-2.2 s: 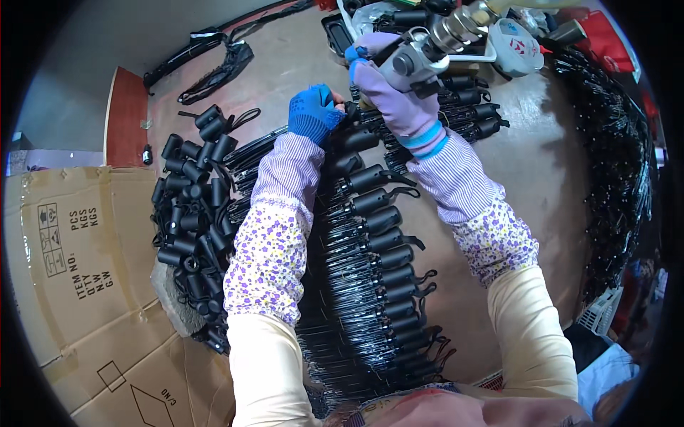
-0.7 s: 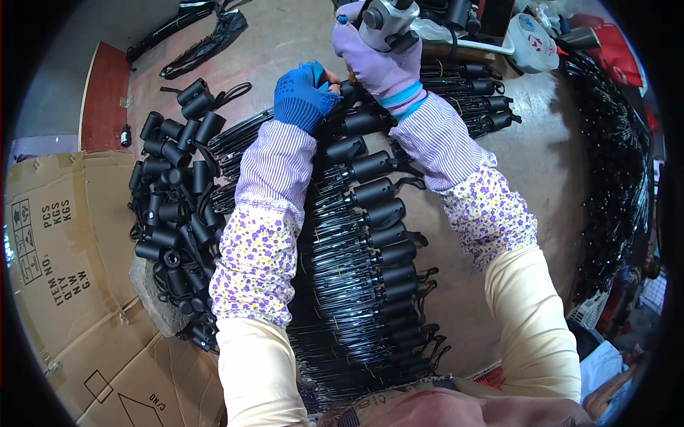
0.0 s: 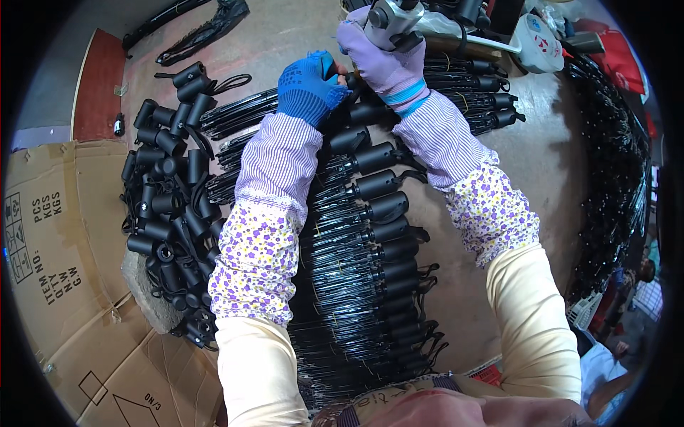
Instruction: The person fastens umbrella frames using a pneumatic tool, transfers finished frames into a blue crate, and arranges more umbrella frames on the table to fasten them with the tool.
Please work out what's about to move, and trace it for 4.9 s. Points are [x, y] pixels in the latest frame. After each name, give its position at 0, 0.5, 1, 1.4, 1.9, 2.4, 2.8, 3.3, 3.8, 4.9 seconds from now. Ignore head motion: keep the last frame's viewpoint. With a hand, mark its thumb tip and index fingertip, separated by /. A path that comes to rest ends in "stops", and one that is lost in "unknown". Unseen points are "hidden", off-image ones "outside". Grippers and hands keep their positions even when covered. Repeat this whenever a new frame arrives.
silver pneumatic screwdriver: [387, 23] [489, 34] [433, 68] [425, 61] [416, 58] [409, 63] [413, 65] [382, 75] [399, 87] [395, 89]
left hand: [340, 80]/[337, 75] [351, 90]/[351, 84] [351, 118]/[356, 108] [351, 117]/[357, 103] [340, 124]/[339, 115] [343, 117]/[344, 110] [347, 116]/[348, 110] [328, 124]/[329, 116] [339, 138]/[343, 128] [339, 135]/[339, 120]
right hand: [342, 29]/[342, 22] [389, 32]/[382, 18] [372, 59]/[369, 43] [370, 57]/[369, 41] [362, 56]/[359, 40] [357, 70]/[360, 55] [358, 71]/[360, 57] [329, 91]/[329, 70] [345, 94]/[347, 73] [340, 97]/[341, 72]

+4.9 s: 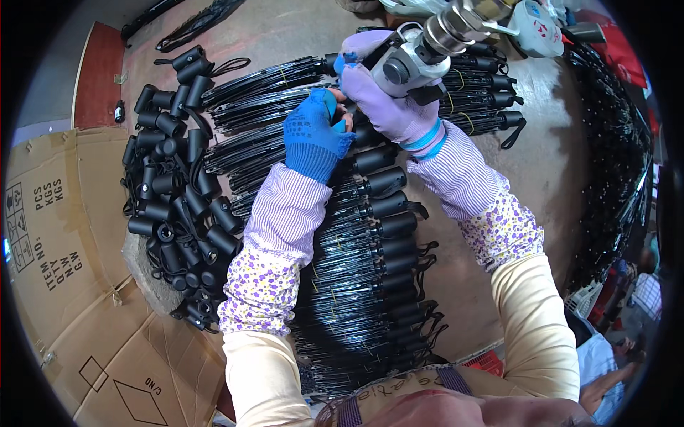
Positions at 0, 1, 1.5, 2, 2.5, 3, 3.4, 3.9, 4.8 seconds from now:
silver pneumatic screwdriver: [406, 68] [425, 66] [484, 74] [453, 85] [442, 85] [433, 88] [446, 90] [445, 93] [453, 118]
left hand: [344, 118]/[344, 102] [356, 115]/[356, 104] [354, 117]/[355, 109] [361, 132]/[369, 122] [359, 136]/[367, 121] [353, 134]/[354, 123] [361, 128]/[362, 119] [365, 129]/[365, 121] [368, 151]/[372, 139]
right hand: [346, 76]/[348, 50] [360, 76]/[360, 67] [406, 52]/[395, 47] [387, 74]/[377, 57] [372, 88]/[369, 75] [371, 89]/[372, 68] [387, 84]/[381, 89] [388, 84]/[380, 93] [380, 106]/[377, 104]

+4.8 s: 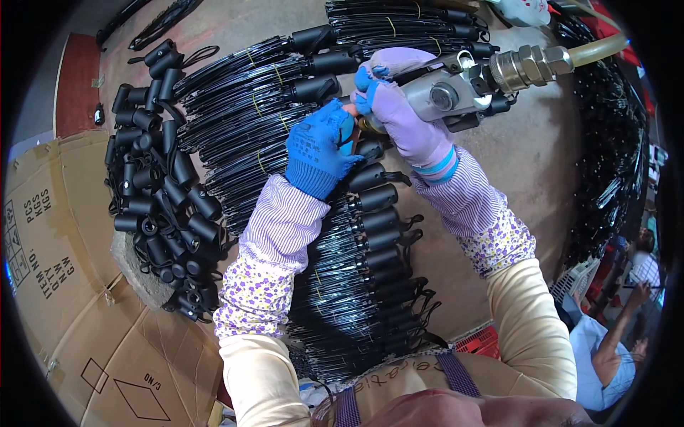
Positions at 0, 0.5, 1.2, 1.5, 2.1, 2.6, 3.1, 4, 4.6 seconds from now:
silver pneumatic screwdriver: [438, 94] [437, 110] [437, 92] [402, 80] [346, 92] [418, 70] [431, 112] [437, 125] [450, 128]
left hand: [353, 131]/[357, 119] [350, 128]/[349, 120] [352, 122]/[353, 114] [330, 141]/[345, 108] [328, 162]/[373, 106] [309, 141]/[309, 124] [354, 137]/[354, 132] [356, 151]/[355, 131] [371, 148]/[370, 133]
right hand: [363, 86]/[360, 83] [365, 102]/[357, 104] [380, 87]/[375, 82] [365, 106]/[365, 76] [331, 134]/[332, 109] [366, 70]/[367, 52] [382, 103]/[386, 88] [374, 114]/[368, 99] [383, 115]/[378, 114]

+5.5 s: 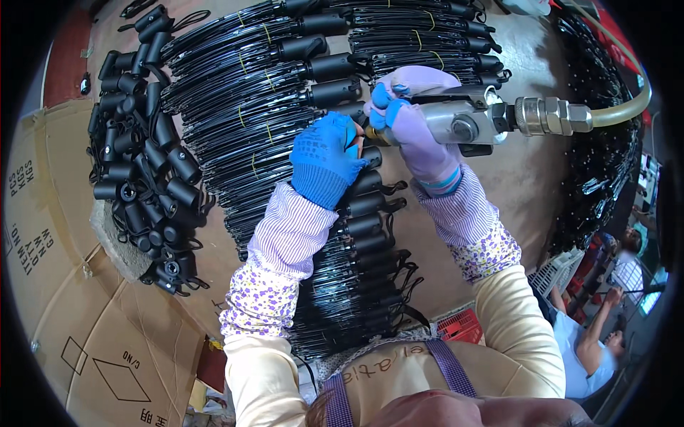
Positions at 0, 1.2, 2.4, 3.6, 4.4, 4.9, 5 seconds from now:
silver pneumatic screwdriver: [455, 122] [441, 132] [452, 142] [458, 142] [492, 138] [465, 177] [460, 170]
left hand: [356, 143]/[355, 136] [352, 140]/[353, 134] [359, 158]/[365, 146] [369, 145]/[369, 132] [368, 142]/[367, 136] [367, 181]/[370, 161] [369, 179]/[371, 155]
right hand: [385, 108]/[384, 98] [372, 123]/[365, 118] [399, 129]/[401, 128] [391, 120]/[388, 118] [415, 111]/[407, 102] [397, 157]/[392, 156] [391, 154]/[385, 151]

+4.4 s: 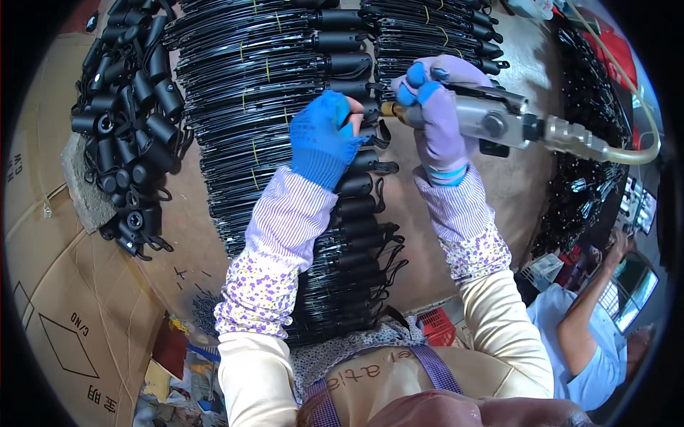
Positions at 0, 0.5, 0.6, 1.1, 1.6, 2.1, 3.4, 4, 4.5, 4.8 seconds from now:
silver pneumatic screwdriver: [483, 120] [454, 153] [450, 146] [448, 136] [446, 123] [420, 125] [486, 153] [456, 148] [449, 141] [439, 141]
left hand: [357, 121]/[357, 114] [352, 162]/[356, 140] [353, 160]/[358, 134] [355, 152]/[356, 130] [326, 133]/[327, 121] [321, 127]/[322, 118] [344, 132]/[344, 120] [336, 139]/[339, 128] [344, 145]/[338, 138] [349, 143]/[343, 136]
right hand: [408, 87]/[402, 78] [386, 127]/[381, 125] [381, 124]/[375, 120] [387, 113]/[378, 102] [388, 97]/[381, 91] [370, 95]/[367, 85] [432, 114]/[439, 102] [393, 118]/[391, 113] [384, 116]/[380, 109] [380, 118]/[379, 101]

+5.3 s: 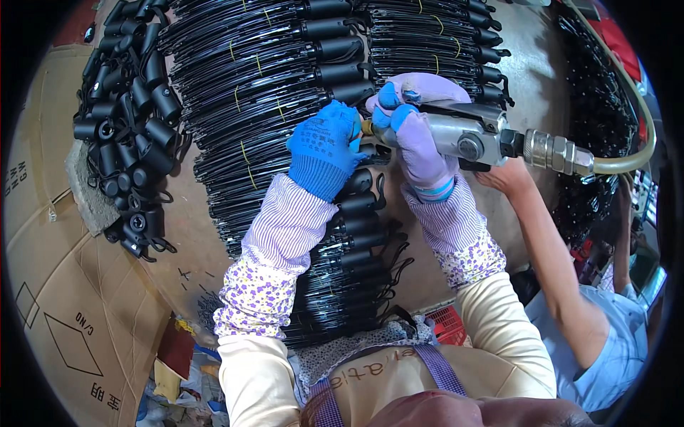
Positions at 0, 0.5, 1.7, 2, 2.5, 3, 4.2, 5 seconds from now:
silver pneumatic screwdriver: [462, 136] [457, 137] [445, 119] [485, 140] [473, 162] [459, 170] [470, 172] [459, 179]
left hand: [357, 144]/[354, 131] [343, 129]/[344, 121] [358, 125]/[357, 120] [355, 133]/[355, 129] [363, 165]/[372, 143] [354, 157]/[352, 146] [363, 165]/[365, 155] [362, 177]/[360, 148]
right hand: [395, 113]/[388, 88] [391, 112]/[387, 90] [384, 92]/[378, 93] [414, 114]/[410, 99] [398, 138]/[399, 128] [387, 147]/[383, 136] [410, 147]/[406, 128] [392, 155]/[386, 137]

